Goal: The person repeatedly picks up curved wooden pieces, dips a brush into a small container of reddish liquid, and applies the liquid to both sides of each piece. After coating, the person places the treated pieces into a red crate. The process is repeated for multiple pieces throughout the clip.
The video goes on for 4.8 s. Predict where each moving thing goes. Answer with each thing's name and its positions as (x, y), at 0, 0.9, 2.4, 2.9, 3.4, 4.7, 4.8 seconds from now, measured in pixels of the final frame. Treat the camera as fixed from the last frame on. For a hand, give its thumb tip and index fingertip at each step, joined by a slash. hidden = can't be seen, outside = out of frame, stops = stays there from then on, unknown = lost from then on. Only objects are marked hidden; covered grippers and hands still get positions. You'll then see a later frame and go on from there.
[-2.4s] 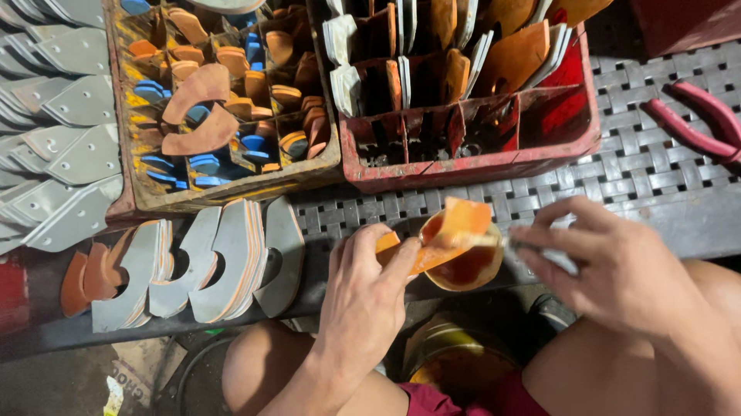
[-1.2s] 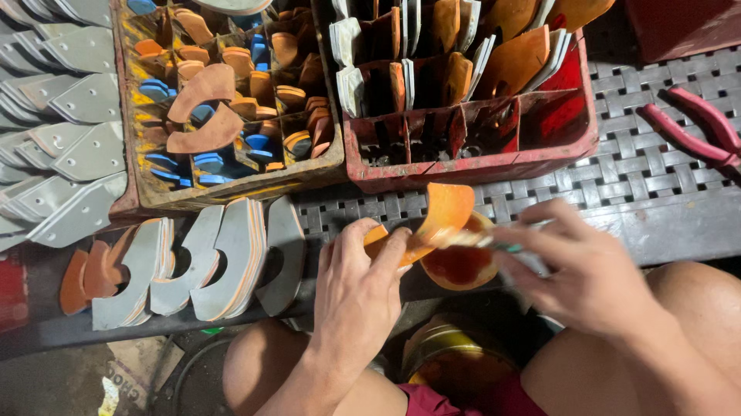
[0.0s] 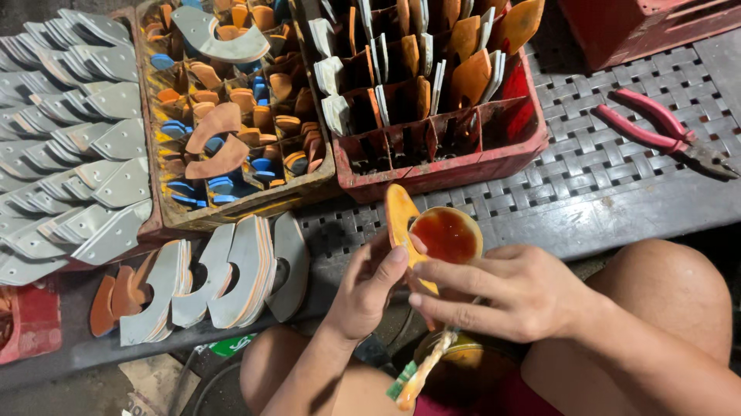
green-handled toothbrush: (433, 356) (637, 46) hidden hidden hidden (554, 201) (645, 174)
orange curved piece: (403, 231) (564, 31) (523, 69) stops
bunch of grey curved pieces: (294, 263) (294, 263) (294, 263) (282, 245) (319, 273) (425, 243) (422, 232)
orange curved piece: hidden hidden hidden hidden (309, 278) (451, 257) (495, 232)
left hand: (403, 252)/(420, 248) (424, 284)/(451, 264) (391, 290)/(397, 260) (304, 274)/(282, 264) (313, 303)/(301, 281) (418, 266)/(400, 255) (398, 256)/(399, 252)
right hand: (454, 303)/(414, 295) (583, 72)/(614, 29) (564, 105)/(620, 21) unknown

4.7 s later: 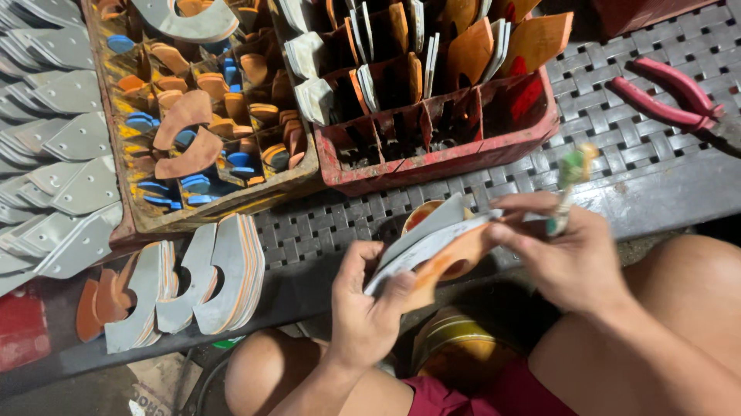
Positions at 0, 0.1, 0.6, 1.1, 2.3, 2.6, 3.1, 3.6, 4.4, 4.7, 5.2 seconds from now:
green-handled toothbrush: (567, 193) (674, 160) (625, 186) (537, 203) (463, 233) (451, 234) (472, 244) (462, 291) (512, 160) (416, 216) (444, 176)
bunch of grey curved pieces: (423, 240) (419, 229) (449, 239) (458, 255) (334, 206) (317, 198) (300, 191) (298, 190) (363, 199) (377, 200) (378, 206)
orange curved piece: (452, 257) (500, 223) (572, 164) stops
left hand: (414, 274)/(396, 259) (392, 265)/(394, 256) (433, 292)/(431, 266) (465, 313)/(442, 280) (288, 276)/(319, 275) (319, 247)/(321, 249) (295, 245)/(287, 245) (290, 246)/(284, 243) (344, 245)/(347, 244) (360, 253)/(365, 251) (363, 258)/(370, 255)
right hand: (514, 228)/(513, 203) (580, 202)/(580, 183) (573, 218)/(573, 193) (466, 250)/(466, 187) (482, 254)/(495, 230) (472, 251)/(476, 228) (488, 266)/(499, 247) (487, 304)/(490, 293) (506, 224)/(496, 184) (447, 237)/(445, 212) (453, 212)/(452, 188)

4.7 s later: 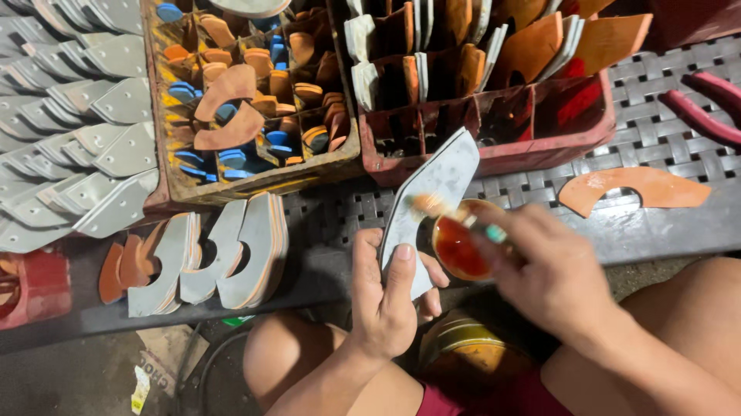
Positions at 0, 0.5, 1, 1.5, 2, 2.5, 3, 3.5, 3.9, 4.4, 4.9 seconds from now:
green-handled toothbrush: (461, 217) (497, 179) (553, 148) (521, 178) (446, 247) (466, 248) (450, 245) (462, 213) (609, 147) (519, 190) (515, 238)
bunch of grey curved pieces: (424, 196) (424, 202) (430, 205) (425, 201) (433, 204) (430, 210) (422, 203) (415, 194) (401, 183) (460, 221) (466, 221)
left hand: (403, 249)/(406, 247) (405, 255)/(409, 252) (406, 258)/(407, 253) (395, 249)/(402, 248) (393, 276)/(410, 250) (356, 295)/(406, 249) (354, 270)/(399, 243) (357, 245)/(389, 244) (391, 262)/(412, 235) (445, 276)/(427, 244) (444, 282)/(429, 250)
right hand: (492, 242)/(494, 216) (501, 217)/(504, 192) (553, 177)/(564, 153) (532, 217)/(532, 197) (484, 259)/(463, 233) (500, 265)/(473, 242) (478, 246)/(477, 214) (489, 220)/(497, 192) (615, 166)/(646, 140) (548, 220)/(542, 196) (555, 231)/(554, 216)

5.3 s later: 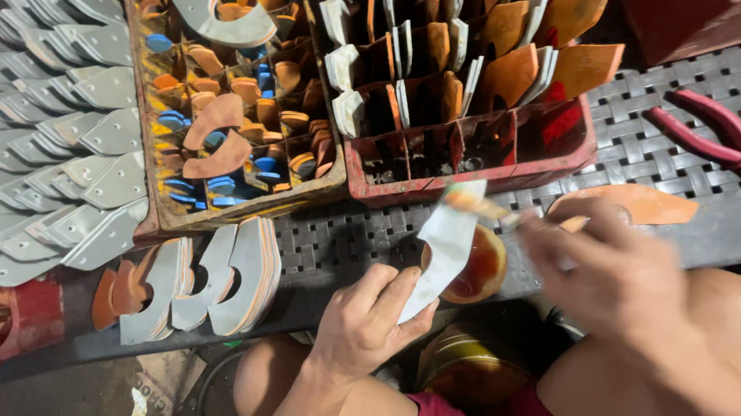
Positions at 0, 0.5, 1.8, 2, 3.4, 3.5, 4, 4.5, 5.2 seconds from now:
green-handled toothbrush: (505, 216) (474, 252) (495, 243) (456, 285) (446, 349) (449, 341) (523, 230) (483, 260) (497, 313)
bunch of grey curved pieces: (447, 246) (436, 239) (426, 240) (435, 237) (467, 273) (460, 278) (423, 230) (343, 226) (337, 225)
left hand: (428, 303)/(414, 271) (424, 298)/(409, 265) (435, 304)/(377, 240) (443, 313)/(378, 239) (433, 313)/(423, 247) (441, 316)/(407, 240) (442, 304)/(428, 247) (380, 271)/(368, 228) (376, 271)/(365, 230)
right hand: (526, 236)/(530, 229) (504, 273)/(498, 254) (505, 272)/(500, 261) (503, 290)/(491, 276) (496, 320)/(465, 293) (491, 312)/(470, 292) (511, 286)/(540, 231) (516, 272)/(519, 249) (534, 341)/(530, 321)

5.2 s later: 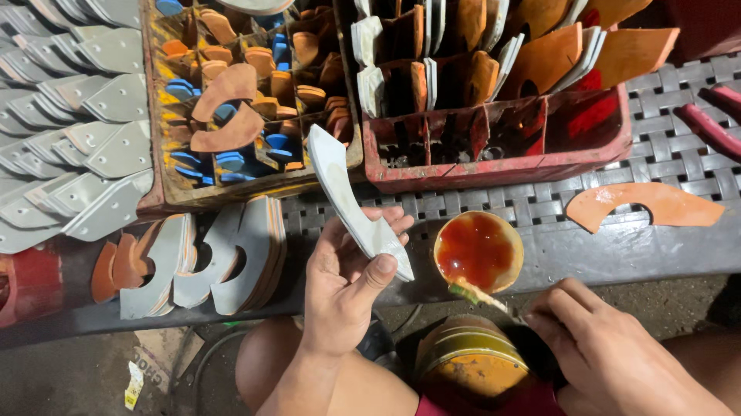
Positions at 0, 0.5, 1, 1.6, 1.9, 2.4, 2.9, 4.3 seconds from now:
green-handled toothbrush: (504, 307) (526, 342) (494, 229) (493, 259) (493, 255) (565, 176) (489, 242) (580, 170)
bunch of grey curved pieces: (351, 208) (354, 208) (457, 274) (463, 285) (454, 278) (444, 270) (451, 234) (453, 235)
left hand: (392, 258)/(379, 215) (390, 255)/(382, 214) (451, 312)/(480, 276) (458, 341)/(486, 299) (454, 340)/(476, 297) (462, 332)/(472, 285) (411, 275)/(421, 231) (409, 275)/(423, 235)
right hand: (541, 337)/(538, 318) (575, 335)/(569, 335) (532, 237)/(527, 220) (533, 241)/(530, 216) (530, 242)/(530, 221) (572, 201)/(583, 179) (538, 245)/(532, 228) (588, 213)/(586, 191)

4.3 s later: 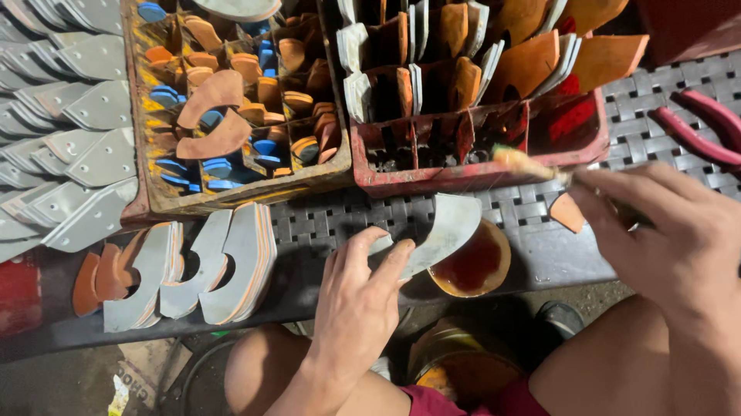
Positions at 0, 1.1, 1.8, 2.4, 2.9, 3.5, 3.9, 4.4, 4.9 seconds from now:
green-handled toothbrush: (556, 174) (526, 284) (458, 394) (373, 197) (365, 178) (429, 164) (377, 169) (370, 159) (382, 178)
bunch of grey curved pieces: (438, 240) (409, 227) (425, 240) (380, 146) (380, 142) (402, 141) (376, 141) (373, 137) (377, 144)
left hand: (396, 282)/(409, 242) (427, 296)/(416, 258) (386, 307)/(423, 248) (441, 312)/(450, 281) (452, 324)/(453, 292) (461, 339)/(456, 302) (462, 345)/(457, 303) stops
right hand: (565, 215)/(562, 195) (506, 285)/(522, 215) (446, 309)/(444, 281) (405, 177)/(357, 141) (406, 173)/(358, 126) (439, 168)/(416, 127) (417, 166)/(370, 136) (413, 157)/(372, 131) (415, 163)/(384, 151)

